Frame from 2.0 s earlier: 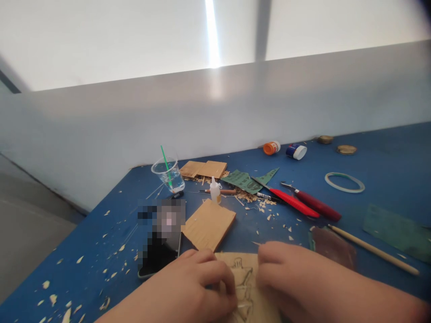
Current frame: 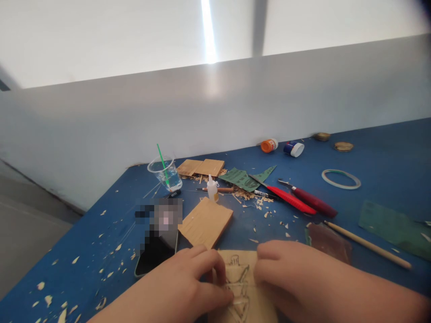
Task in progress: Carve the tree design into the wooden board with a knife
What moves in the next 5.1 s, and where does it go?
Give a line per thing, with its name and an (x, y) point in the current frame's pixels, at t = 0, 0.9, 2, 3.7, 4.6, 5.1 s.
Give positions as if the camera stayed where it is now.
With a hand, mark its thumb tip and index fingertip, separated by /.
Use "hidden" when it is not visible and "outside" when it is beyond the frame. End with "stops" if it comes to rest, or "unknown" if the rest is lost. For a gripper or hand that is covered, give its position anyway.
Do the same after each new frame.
wooden board with tree design: (242, 294) (237, 299) (222, 292) (228, 292) (231, 288) (230, 292)
thin pale inlay strip: (238, 284) (236, 285) hidden (224, 271) stops
left hand: (212, 319)/(237, 310) outside/(237, 318) outside/(216, 298) (216, 314)/(219, 306) (215, 313)/(221, 306) (217, 320)/(223, 311)
right hand: (269, 293)/(262, 303) (248, 300)/(245, 287) (222, 276)/(228, 272) unknown

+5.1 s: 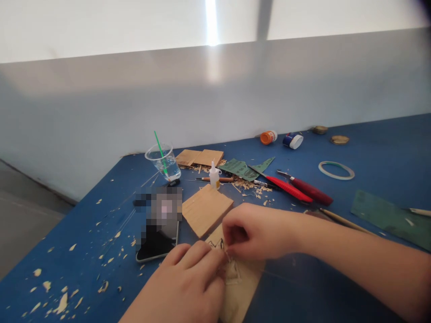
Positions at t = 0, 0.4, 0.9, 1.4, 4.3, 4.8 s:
left hand: (219, 298)/(223, 290) (221, 300)/(227, 286) (228, 319)/(230, 288) (220, 317)/(221, 298) unknown
right hand: (236, 255)/(231, 251) (239, 261)/(235, 246) (239, 264)/(238, 247) (233, 279)/(240, 254) unknown

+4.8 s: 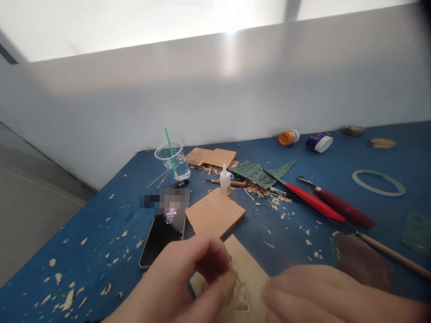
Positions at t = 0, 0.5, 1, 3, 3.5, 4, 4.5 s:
thin pale inlay strip: (240, 287) (255, 302) (257, 304) (263, 297) (257, 294) (260, 296) (249, 280)
left hand: (222, 277)/(233, 276) (233, 268)/(236, 275) (247, 285)/(247, 294) (245, 285)/(261, 290) unknown

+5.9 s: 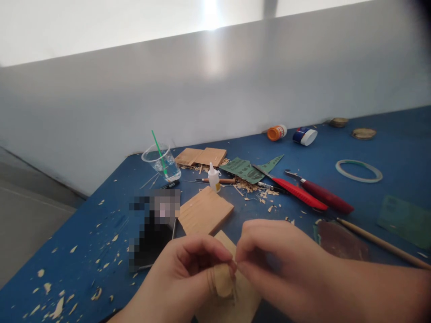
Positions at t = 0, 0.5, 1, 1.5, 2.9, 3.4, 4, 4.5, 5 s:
thin pale inlay strip: (234, 281) (231, 279) (219, 257) (219, 262) (226, 279) (225, 282) hidden hidden hidden
left hand: (246, 277)/(231, 264) (238, 266)/(224, 257) (223, 243)/(219, 238) (212, 247)/(224, 246) (211, 285)/(230, 284) (216, 288)/(231, 292) (218, 288)/(227, 298) (216, 289)/(230, 296) (212, 291)/(233, 295)
right hand: (245, 264)/(246, 277) (246, 262)/(242, 272) (243, 257)/(236, 265) (247, 289)/(235, 281) unknown

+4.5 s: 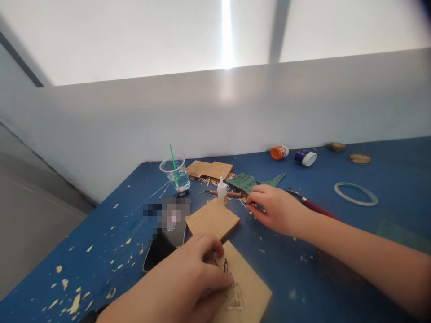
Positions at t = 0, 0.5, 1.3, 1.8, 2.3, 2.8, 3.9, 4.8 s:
carving knife with brown wooden handle: (228, 194) (228, 194) (235, 264) (238, 255) (241, 260) (240, 264) (242, 273) (241, 272)
left hand: (225, 292)/(238, 300) (222, 295)/(241, 300) (226, 294)/(241, 299) (220, 297)/(237, 306) stops
right hand: (250, 205)/(251, 208) (230, 196)/(228, 187) (228, 260)/(235, 261) (231, 278)/(241, 277) (234, 282)/(242, 284) (234, 282)/(239, 288) (236, 288)/(241, 301) (235, 284)/(241, 298)

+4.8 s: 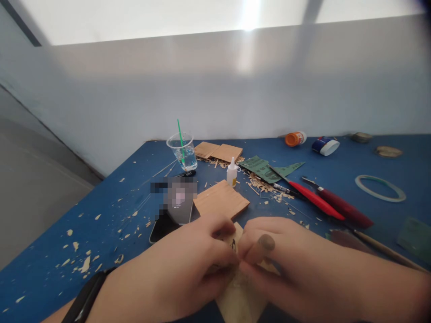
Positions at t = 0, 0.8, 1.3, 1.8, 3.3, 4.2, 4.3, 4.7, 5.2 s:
carving knife with brown wooden handle: (255, 254) (257, 252) (256, 253) (257, 253) (226, 185) (226, 187) (226, 188) (227, 189) (235, 193)
left hand: (227, 274)/(244, 281) (228, 271)/(234, 277) (227, 264)/(233, 274) (232, 262)/(229, 286) (230, 205)/(225, 199) (228, 187)/(226, 181) (238, 180)/(238, 177) (240, 151)/(244, 173) (248, 153)/(243, 180)
right hand: (246, 264)/(253, 279) (246, 266)/(252, 278) (247, 265)/(253, 279) (246, 265)/(253, 280) (225, 197)/(233, 201) (225, 199)/(230, 204) (224, 198)/(233, 205) (216, 204)/(221, 201) (228, 202)/(239, 205)

